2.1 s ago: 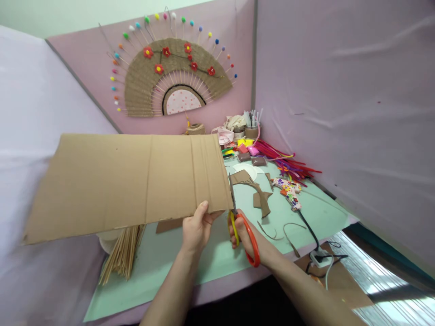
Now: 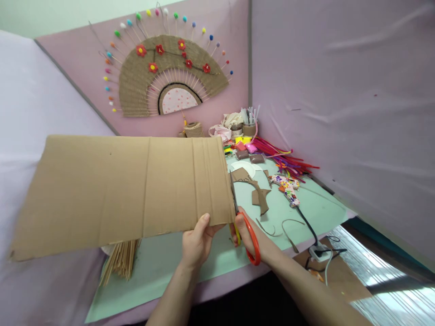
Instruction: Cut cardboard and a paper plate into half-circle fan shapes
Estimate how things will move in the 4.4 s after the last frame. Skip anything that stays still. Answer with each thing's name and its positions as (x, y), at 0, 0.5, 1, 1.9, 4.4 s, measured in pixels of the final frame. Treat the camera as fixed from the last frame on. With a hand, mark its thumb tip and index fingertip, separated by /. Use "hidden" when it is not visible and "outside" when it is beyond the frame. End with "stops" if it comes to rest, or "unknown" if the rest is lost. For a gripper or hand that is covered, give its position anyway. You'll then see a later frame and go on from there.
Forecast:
large rectangular cardboard sheet: (133, 190) (139, 193) (146, 199) (162, 205) (158, 224)
red and yellow scissors: (243, 225) (242, 223) (248, 219) hidden (262, 221)
left hand: (210, 212)/(212, 204) (211, 213)/(214, 205) (217, 224)/(221, 217) (222, 231)/(225, 224) (211, 245)/(207, 237)
right hand: (236, 214)/(234, 225) (235, 214)/(233, 224) (238, 207)/(231, 216) unknown

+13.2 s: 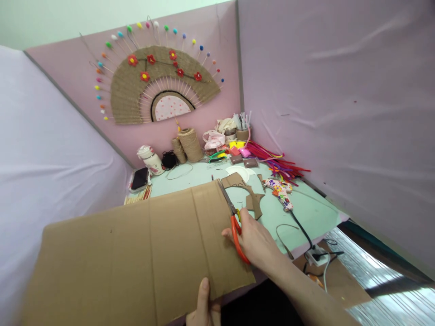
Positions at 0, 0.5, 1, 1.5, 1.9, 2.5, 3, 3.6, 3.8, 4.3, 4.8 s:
large rectangular cardboard sheet: hidden hidden (141, 263) (136, 216) (133, 180) (160, 174) (154, 169) (102, 166) (103, 165) (187, 179) (191, 200)
red and yellow scissors: (235, 220) (234, 219) (235, 220) (236, 204) (230, 196) (238, 198) stops
half-circle cardboard piece: hidden hidden hidden hidden hidden hidden hidden (177, 232) (184, 225) (202, 226) (194, 236)
right hand: (221, 227)/(237, 224) (230, 225)/(235, 224) (231, 224)/(237, 227) (228, 204)/(238, 208) (231, 199)/(232, 197) (198, 221)/(203, 220) (179, 235)/(184, 232) (172, 236)/(176, 212) (184, 226)/(187, 212) (213, 226)/(213, 214) (203, 228)/(195, 218)

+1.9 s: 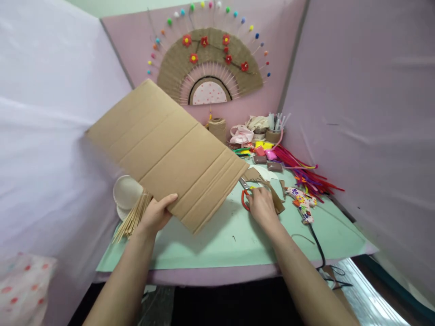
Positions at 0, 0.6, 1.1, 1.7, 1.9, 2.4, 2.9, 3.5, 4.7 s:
large rectangular cardboard sheet: (167, 152) (188, 153) (185, 147) (146, 133) (147, 132) (212, 165) (208, 185) (199, 189) (204, 187)
half-circle cardboard piece: hidden hidden hidden (191, 210) (199, 205) (219, 210) (207, 217) (197, 218) (196, 222)
left hand: (178, 194)/(178, 185) (185, 191)/(187, 184) (172, 184)/(169, 173) (153, 182)/(143, 169) (152, 182)/(145, 170) (190, 191)/(189, 182) (192, 198)/(193, 190) (182, 206)/(183, 194) (177, 228)/(185, 219)
right hand: (249, 194)/(249, 193) (218, 204)/(220, 205) (197, 211)/(200, 210) (187, 212)/(193, 192) (199, 206)/(203, 195) (231, 212)/(232, 202) (217, 213)/(210, 202) (209, 213)/(201, 202) (209, 225)/(202, 210)

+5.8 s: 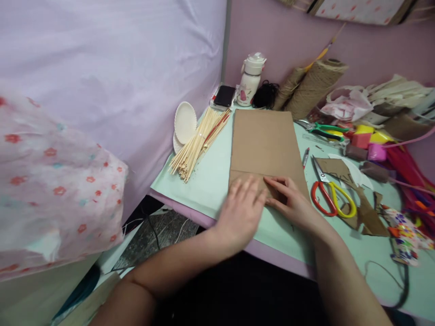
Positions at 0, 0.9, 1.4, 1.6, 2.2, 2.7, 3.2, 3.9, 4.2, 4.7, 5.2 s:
left hand: (256, 205)/(264, 188) (275, 221)/(261, 189) unknown
right hand: (266, 197)/(262, 179) (265, 199)/(262, 179) (265, 198)/(261, 179) (265, 198)/(261, 179) (281, 197)/(271, 183) (279, 202)/(272, 187) (272, 202)/(267, 188) (273, 204)/(267, 189) (282, 208)/(271, 190) (277, 200)/(270, 191) (277, 200)/(269, 192)

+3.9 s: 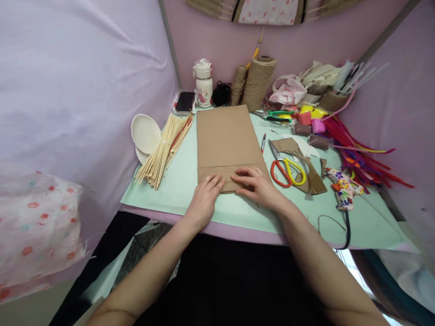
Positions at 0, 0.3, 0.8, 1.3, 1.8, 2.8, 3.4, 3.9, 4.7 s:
left hand: (214, 190)/(226, 179) (215, 190)/(225, 179) (213, 191)/(225, 180) (205, 189)/(219, 179) (204, 194)/(219, 179) (205, 192)/(220, 181) (224, 202)/(227, 181) (240, 205)/(228, 182) (239, 206)/(228, 181)

